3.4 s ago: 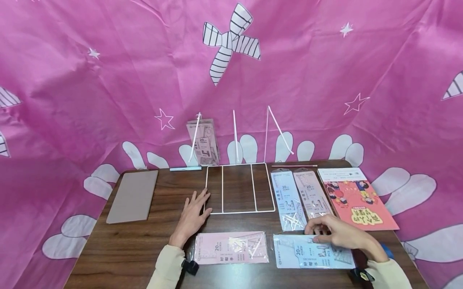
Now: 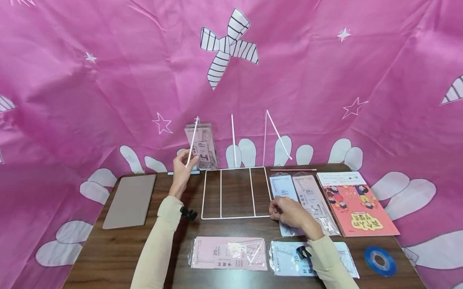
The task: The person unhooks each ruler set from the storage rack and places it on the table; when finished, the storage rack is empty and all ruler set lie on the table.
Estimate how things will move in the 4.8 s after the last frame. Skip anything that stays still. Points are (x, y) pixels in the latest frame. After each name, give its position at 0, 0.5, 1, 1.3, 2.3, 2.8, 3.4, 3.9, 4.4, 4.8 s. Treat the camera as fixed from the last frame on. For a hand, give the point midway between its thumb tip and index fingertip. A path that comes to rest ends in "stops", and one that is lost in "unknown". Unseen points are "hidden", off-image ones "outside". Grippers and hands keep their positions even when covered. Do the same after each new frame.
pink ruler set packet: (202, 149) (203, 150) (202, 155) (202, 159) (198, 170) (198, 179) (195, 190) (192, 196) (179, 198) (164, 196)
left hand: (200, 154) (202, 155) (202, 160) (200, 165) (197, 177) (196, 185) (192, 196) (190, 203) (177, 205) (161, 203)

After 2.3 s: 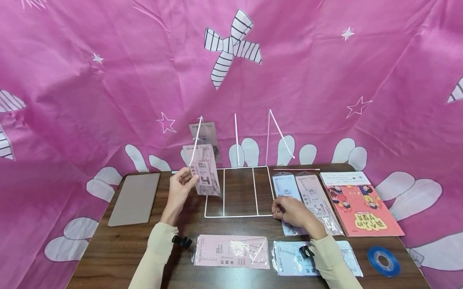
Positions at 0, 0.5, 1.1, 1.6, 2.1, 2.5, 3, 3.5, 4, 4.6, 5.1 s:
pink ruler set packet: (202, 169) (201, 177) (198, 188) (195, 195) (182, 196) (168, 194) (165, 199) (168, 202) (168, 204) (173, 206) (173, 206)
left hand: (200, 176) (199, 184) (196, 194) (193, 201) (181, 203) (165, 201) (160, 203) (162, 202) (163, 201) (167, 193) (189, 164)

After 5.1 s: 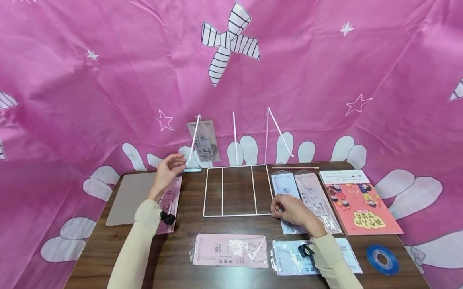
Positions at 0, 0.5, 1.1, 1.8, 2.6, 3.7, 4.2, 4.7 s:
grey ruler set packet: (204, 141) (204, 142) (204, 145) (202, 152) (201, 162) (198, 177) (198, 184) (198, 188)
left hand: (187, 162) (203, 146) (205, 149) (202, 158) (200, 166) (198, 182) (198, 188) (197, 192)

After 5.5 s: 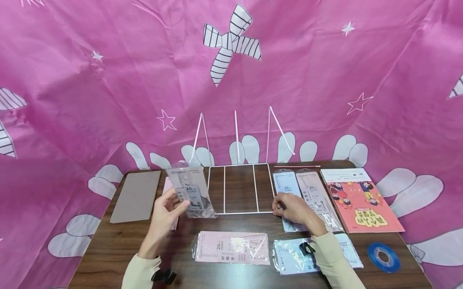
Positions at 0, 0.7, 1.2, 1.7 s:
grey ruler set packet: (191, 192) (187, 200) (192, 200) (193, 203)

